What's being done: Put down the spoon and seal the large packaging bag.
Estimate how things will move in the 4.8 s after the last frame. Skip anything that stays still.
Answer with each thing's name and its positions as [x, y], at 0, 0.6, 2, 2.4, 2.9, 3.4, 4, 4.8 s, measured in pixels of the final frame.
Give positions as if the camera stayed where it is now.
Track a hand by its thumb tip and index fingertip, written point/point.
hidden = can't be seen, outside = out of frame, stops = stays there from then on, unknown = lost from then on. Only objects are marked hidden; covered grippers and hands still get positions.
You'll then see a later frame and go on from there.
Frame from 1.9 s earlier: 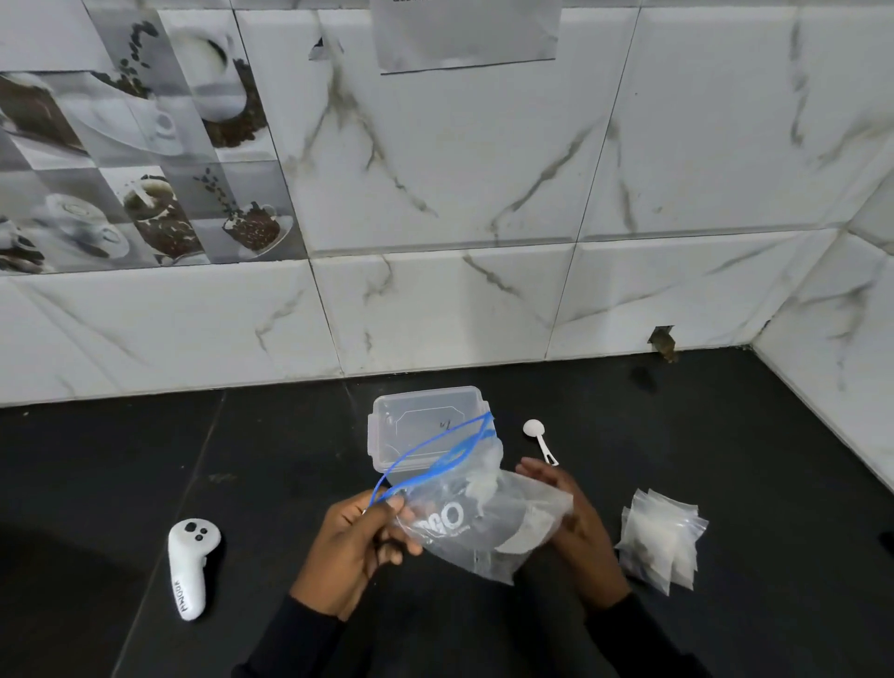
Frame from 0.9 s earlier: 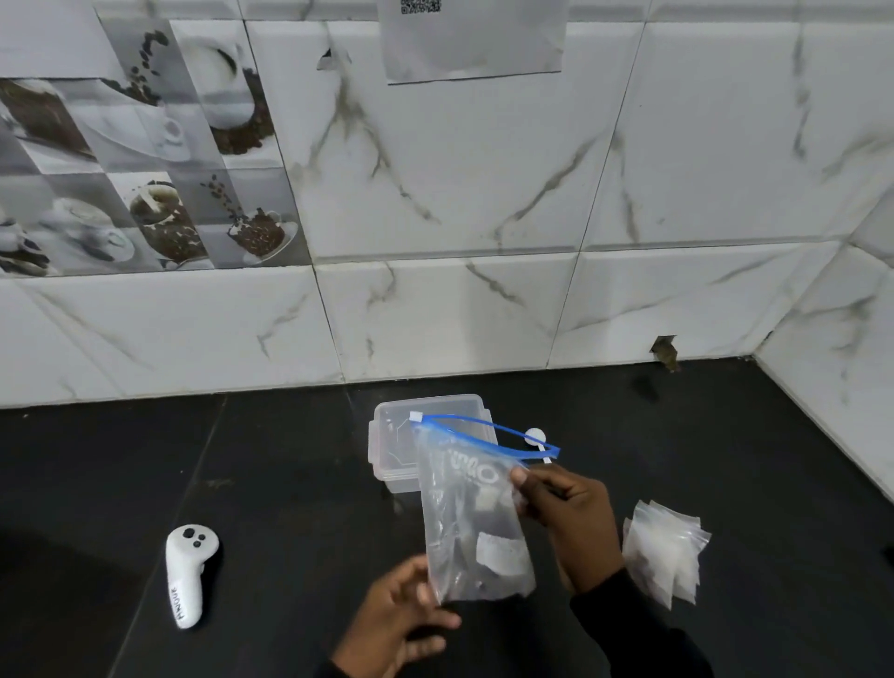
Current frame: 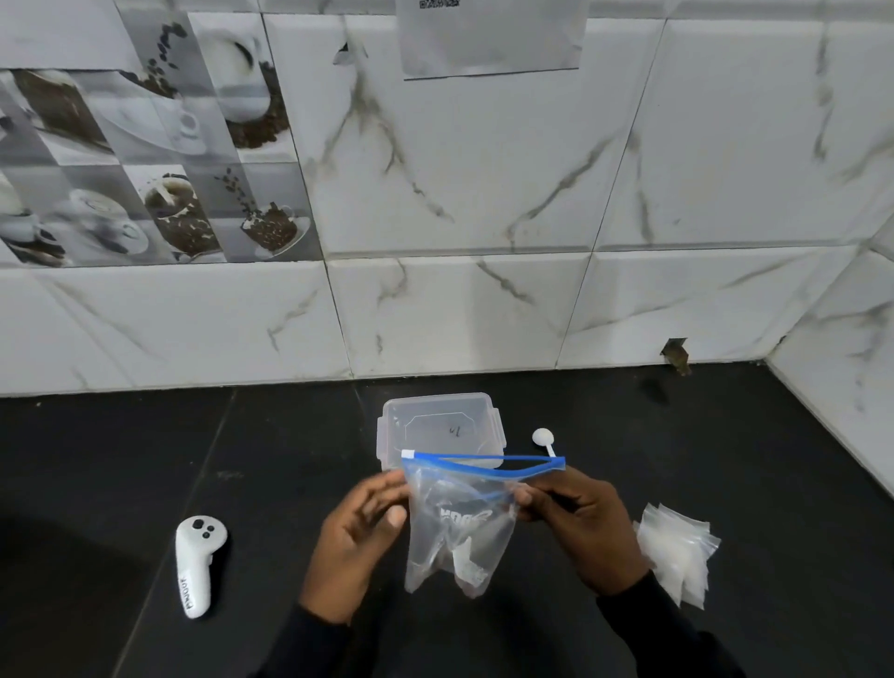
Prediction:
large clear zip bag with blue seal: [464, 520] [448, 530] [421, 521] [441, 512] [453, 515] [434, 485] [451, 504] [459, 538]
left hand: [410, 516]/[403, 476] [442, 493]/[439, 493] [362, 468]/[362, 481] [362, 454]/[369, 466] [437, 542]/[433, 521] [424, 528]/[413, 492] [414, 541]/[411, 485] [414, 520]/[408, 516]
right hand: [520, 493]/[511, 492] [490, 473]/[491, 437] [535, 459]/[541, 467] [506, 488]/[504, 426] [501, 467]/[488, 462] [486, 531]/[497, 556] [496, 520]/[497, 457] [497, 511]/[495, 504]

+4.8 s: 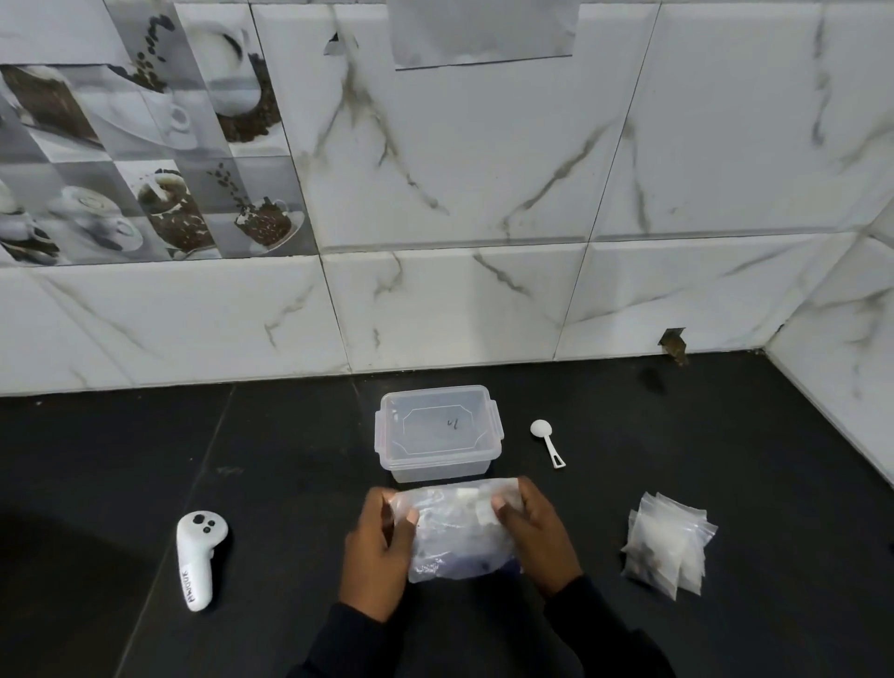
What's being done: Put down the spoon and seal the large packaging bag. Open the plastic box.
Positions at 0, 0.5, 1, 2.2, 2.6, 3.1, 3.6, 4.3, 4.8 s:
large clear zip bag with blue seal: [457, 528] [479, 570] [608, 436] [600, 432] stops
clear plastic box lid: [437, 425] [437, 425] [437, 425] [437, 423] [437, 486] [439, 499] [441, 489] [451, 586] [456, 607]
left hand: [412, 512]/[406, 508] [466, 607]/[457, 548] [592, 444]/[585, 412] [373, 446]/[376, 450] [373, 511]/[376, 506] [375, 529]/[382, 521] [389, 497]/[386, 500] [394, 595]/[374, 596] [392, 622]/[396, 592]
right hand: [494, 502]/[492, 495] [512, 578]/[498, 537] [634, 444]/[628, 418] [486, 427]/[491, 430] [490, 488]/[507, 487] [498, 498]/[502, 493] [506, 499]/[508, 482] [540, 562]/[532, 551] [532, 587]/[529, 581]

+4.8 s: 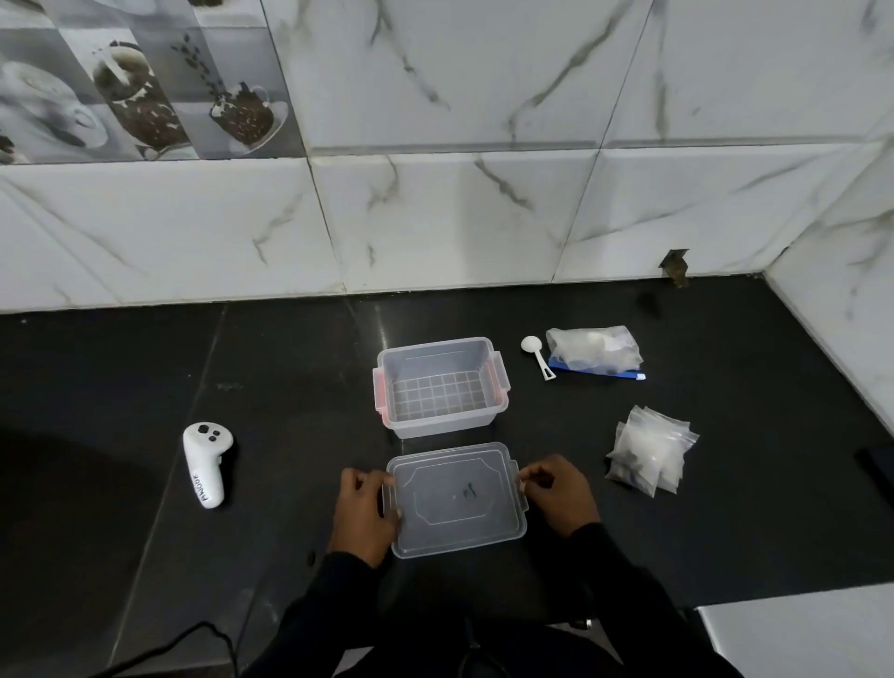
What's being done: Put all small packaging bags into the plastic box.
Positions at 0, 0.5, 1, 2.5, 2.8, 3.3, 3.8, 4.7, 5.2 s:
small clear packet: [647, 450] [647, 450] [624, 450] hidden hidden [434, 391] [434, 391] [434, 391] hidden
small clear packet: hidden hidden hidden [662, 450] [662, 450] [662, 450] [664, 443] [564, 387] [433, 381]
small clear packet: hidden hidden hidden hidden hidden hidden [659, 470] [640, 416] [464, 375]
left hand: [395, 516]/[398, 491] [597, 454]/[587, 438] [608, 444]/[609, 444] [422, 368]/[420, 373] [439, 352]/[436, 346] [609, 424]/[593, 410] [641, 446]/[646, 411] [544, 384]/[548, 388] [412, 372]/[418, 383]
right hand: [524, 487]/[521, 482] [655, 443]/[686, 443] [656, 462]/[648, 457] [463, 362]/[468, 339] [476, 359]/[480, 337] [667, 445]/[701, 433] [666, 456]/[667, 452] [636, 419]/[629, 420] [468, 368]/[476, 371]

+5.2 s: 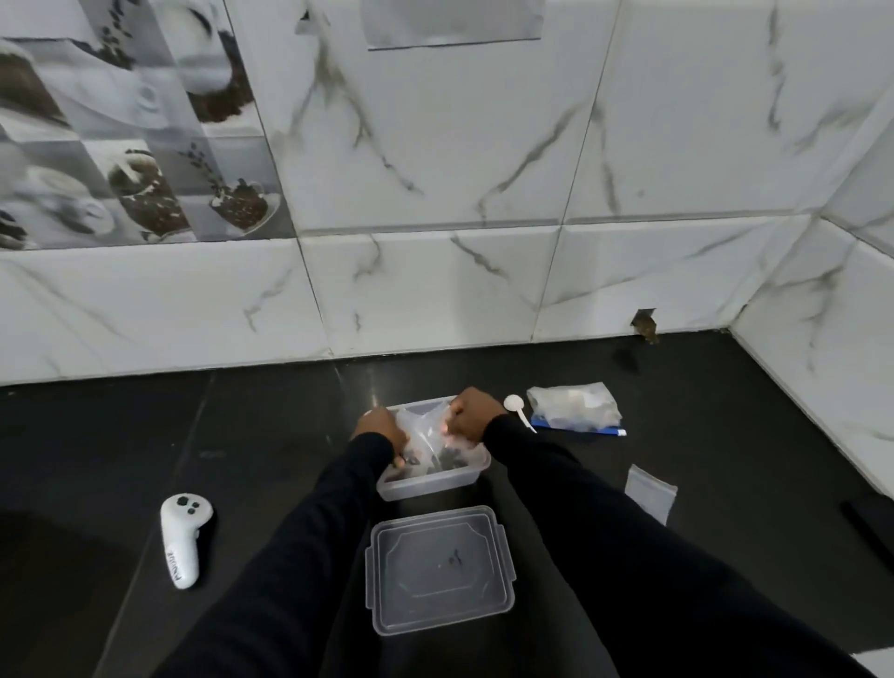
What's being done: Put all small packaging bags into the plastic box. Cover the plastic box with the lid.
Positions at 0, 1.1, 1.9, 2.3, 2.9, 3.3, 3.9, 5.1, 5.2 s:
clear plastic box lid: [440, 569] [440, 569] [440, 569] [440, 569] [434, 564] [432, 568] [414, 433] stops
small clear packet: [650, 496] [653, 493] [418, 404] [424, 441] hidden hidden hidden hidden hidden
left hand: [395, 436]/[401, 447] [654, 505]/[620, 486] [404, 401]/[393, 410] [413, 437]/[407, 433] [366, 564]/[360, 588] [364, 566]/[370, 580] [377, 451]/[361, 431] [374, 441]/[364, 432] [373, 439]/[358, 441]
right hand: [449, 429]/[457, 433] [642, 510]/[653, 510] [436, 404]/[446, 384] [444, 432]/[441, 429] [511, 537]/[515, 554] [499, 532]/[505, 557] [473, 431]/[480, 421] [474, 420]/[476, 413] [475, 421]/[473, 422]

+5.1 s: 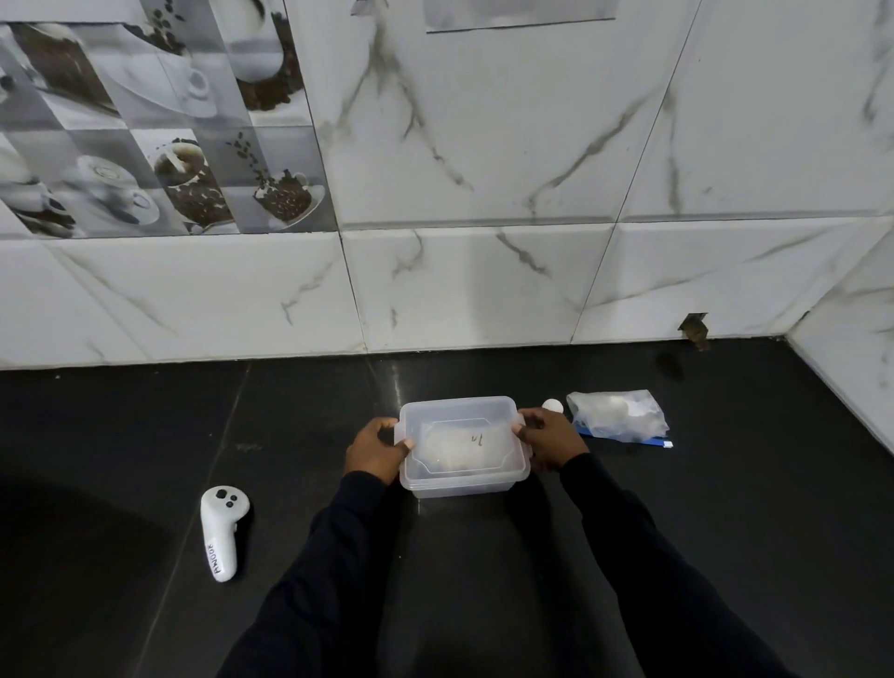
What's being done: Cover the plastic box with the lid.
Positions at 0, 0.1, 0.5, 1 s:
left hand: [412, 444]/[401, 434] [411, 442]/[395, 442] [413, 445]/[392, 451] [404, 444]/[394, 451]
right hand: [514, 426]/[516, 418] [515, 427]/[512, 427] [516, 427]/[526, 434] [520, 422]/[525, 428]

